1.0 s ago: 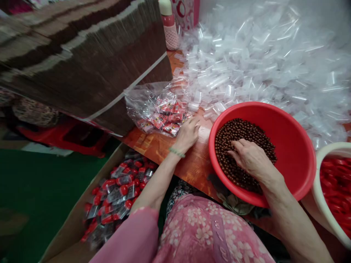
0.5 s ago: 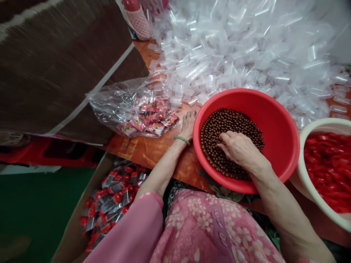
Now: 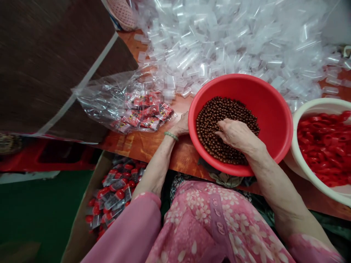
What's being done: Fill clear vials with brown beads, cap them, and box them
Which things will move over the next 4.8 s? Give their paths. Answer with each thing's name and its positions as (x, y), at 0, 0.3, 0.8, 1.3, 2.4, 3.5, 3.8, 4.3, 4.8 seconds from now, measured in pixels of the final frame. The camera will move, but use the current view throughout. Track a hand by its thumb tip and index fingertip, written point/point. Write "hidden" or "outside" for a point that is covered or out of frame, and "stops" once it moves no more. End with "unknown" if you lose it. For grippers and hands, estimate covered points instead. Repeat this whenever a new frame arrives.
clear plastic vial: hidden hidden (173, 121) (203, 133) (214, 124) (227, 121) stops
left hand: (202, 117)/(200, 113) (201, 126)/(197, 121) (175, 122)/(169, 114) (204, 137)/(208, 122) (209, 129)/(215, 121) (227, 130)/(222, 112) (226, 126)/(226, 114) (226, 121)/(226, 124) (228, 120)/(226, 123)
right hand: (217, 132)/(220, 130) (218, 132)/(221, 131) (210, 132)/(209, 126) (207, 139)/(203, 127) unknown

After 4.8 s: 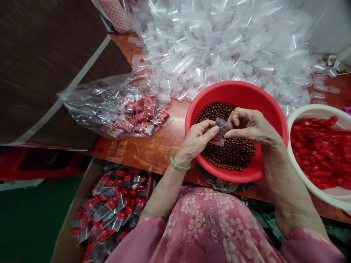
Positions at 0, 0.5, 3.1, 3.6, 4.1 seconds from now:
red plastic cap: hidden hidden hidden (243, 111) (220, 120)
left hand: (224, 128)/(222, 129) (225, 141)/(221, 125) (220, 135)/(221, 120) (222, 132)/(223, 125) (221, 131)/(222, 130)
right hand: (224, 136)/(238, 126) (222, 138)/(219, 122) unknown

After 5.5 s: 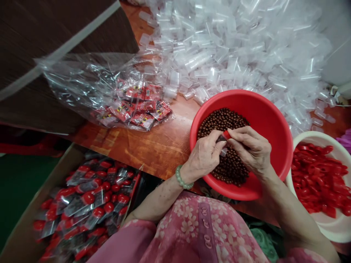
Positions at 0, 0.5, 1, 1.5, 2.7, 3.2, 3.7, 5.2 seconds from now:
clear plastic vial: (221, 139) (223, 139) (228, 137) (221, 140) (220, 137) (222, 138) (223, 140) (168, 148)
red plastic cap: (227, 135) (235, 136) (235, 130) (228, 135) (226, 130) (226, 130) (226, 132) (173, 140)
left hand: (224, 141)/(226, 140) (229, 142)/(233, 138) (229, 140)/(231, 137) (229, 147)/(227, 135) (223, 135)/(228, 129) (223, 139)/(226, 120) (226, 141)/(227, 122) (179, 145)/(182, 131)
right hand: (228, 140)/(222, 133) (239, 139)/(245, 117) (240, 132)/(240, 129) (232, 141)/(231, 140) (217, 149)/(223, 123) (213, 148)/(224, 122) (214, 150)/(222, 125) (219, 151)/(219, 132)

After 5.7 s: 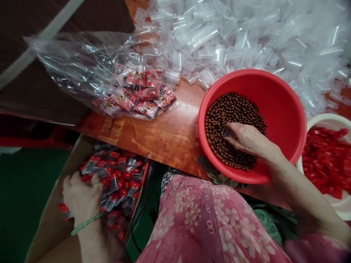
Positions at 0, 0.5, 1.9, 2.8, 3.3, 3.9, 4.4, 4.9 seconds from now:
clear plastic vial: (226, 132) hidden (235, 121) (254, 130) (278, 137) (276, 140) (268, 144) (258, 127)
red plastic cap: hidden hidden hidden hidden hidden hidden (255, 133) (251, 142)
left hand: (101, 174)/(93, 168) (164, 135)/(163, 126) (241, 128)/(234, 119) (244, 136)/(240, 124) (259, 141)/(259, 129) (265, 143)/(257, 131) (267, 145)/(254, 134) (253, 132)/(248, 125)
right hand: (227, 136)/(227, 132) (226, 138)/(222, 138) (227, 131)/(222, 130) (264, 121)/(259, 120) unknown

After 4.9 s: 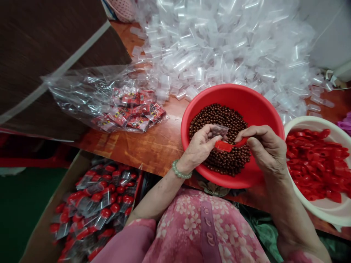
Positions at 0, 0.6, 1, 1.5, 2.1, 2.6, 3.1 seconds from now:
clear plastic vial: (219, 131) (207, 126) (218, 132) (222, 136) (222, 138) (217, 135) (219, 138)
red plastic cap: (223, 146) (210, 148) (235, 135) (231, 128) (228, 132) (222, 126) (222, 130)
left hand: (226, 136)/(224, 131) (213, 127)/(210, 123) (221, 135)/(220, 129) (224, 141)/(226, 137) (224, 141)/(226, 138) (224, 137)/(222, 135) (227, 140)/(223, 139)
right hand: (246, 139)/(240, 136) (211, 148)/(214, 151) (230, 138)/(239, 131) (232, 133)/(231, 126) (230, 136)/(227, 129) (216, 143)/(221, 116) (212, 146)/(218, 122)

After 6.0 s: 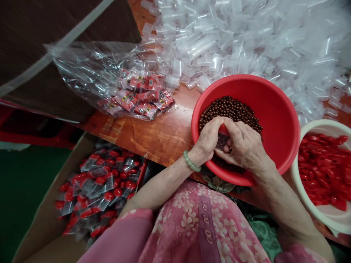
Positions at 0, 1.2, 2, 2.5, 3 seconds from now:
left hand: (222, 120)/(231, 126) (100, 174)/(101, 180) (210, 85)/(200, 101) unknown
right hand: (215, 144)/(222, 120) (232, 135)/(232, 128) unknown

